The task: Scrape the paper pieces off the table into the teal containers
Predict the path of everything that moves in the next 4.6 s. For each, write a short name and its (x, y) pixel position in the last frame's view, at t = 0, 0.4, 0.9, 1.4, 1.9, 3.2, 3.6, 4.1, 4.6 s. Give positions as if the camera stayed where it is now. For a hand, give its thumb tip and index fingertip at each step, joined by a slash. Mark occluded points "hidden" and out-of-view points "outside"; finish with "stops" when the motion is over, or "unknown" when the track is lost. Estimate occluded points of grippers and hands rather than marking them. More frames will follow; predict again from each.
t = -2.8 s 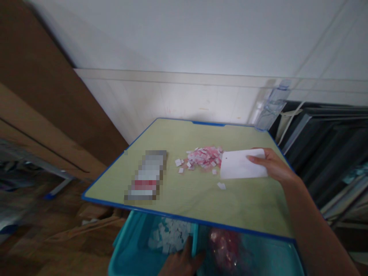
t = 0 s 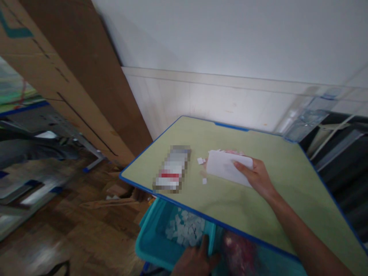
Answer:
white plastic scraper card: (229, 167) (230, 169) (223, 178) (218, 184) (217, 187) (223, 169) (228, 168) (225, 170) (219, 181)
small white paper piece: (204, 181) (204, 181) (197, 189) (192, 200) (192, 206) hidden hidden hidden hidden
left hand: (208, 267)/(215, 258) (209, 266)/(215, 258) (209, 266)/(214, 258) (209, 266)/(215, 257) (209, 273)/(215, 258) (208, 275)/(215, 257) outside/(217, 257) outside/(218, 256) outside/(219, 257)
right hand: (234, 163)/(229, 157) (235, 165)/(229, 162) (228, 174)/(225, 178) (224, 178)/(221, 180) (222, 182)/(220, 185) (227, 173)/(219, 168) (233, 172)/(224, 167) (233, 174)/(223, 169) (228, 184)/(214, 180)

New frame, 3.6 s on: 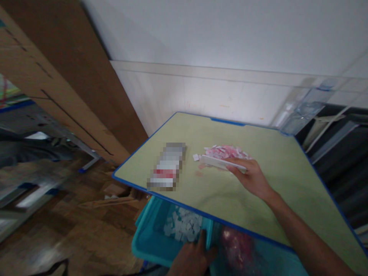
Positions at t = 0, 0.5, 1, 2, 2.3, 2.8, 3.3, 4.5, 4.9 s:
white plastic scraper card: (224, 164) (220, 166) (215, 178) (234, 196) (253, 204) (257, 178) (250, 171) (259, 189) (261, 175)
small bunch of translucent pink scraps: hidden hidden hidden hidden hidden (232, 182) (233, 181) (234, 193) (234, 193)
right hand: (228, 167)/(220, 163) (228, 170)/(219, 165) (223, 180)/(209, 177) (243, 213)/(224, 207) (268, 222)/(243, 213) (267, 181)/(257, 174) (259, 174)/(249, 169) (267, 192)/(257, 186) (267, 177)/(261, 172)

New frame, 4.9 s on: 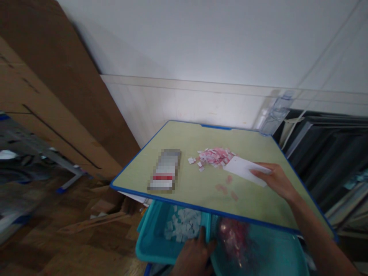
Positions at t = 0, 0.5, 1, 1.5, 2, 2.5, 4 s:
white plastic scraper card: (247, 170) (238, 166) (245, 177) (241, 169) (238, 179) (233, 170) (267, 215)
right hand: (252, 170)/(247, 167) (244, 169)/(238, 166) (250, 180)/(241, 178) (245, 173)/(238, 170) (243, 181)/(235, 179) (235, 173)/(229, 170) (280, 219)/(272, 217)

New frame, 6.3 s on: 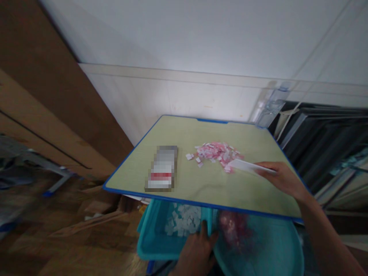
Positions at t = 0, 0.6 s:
right hand: (257, 169)/(251, 170) (263, 168)/(258, 164)

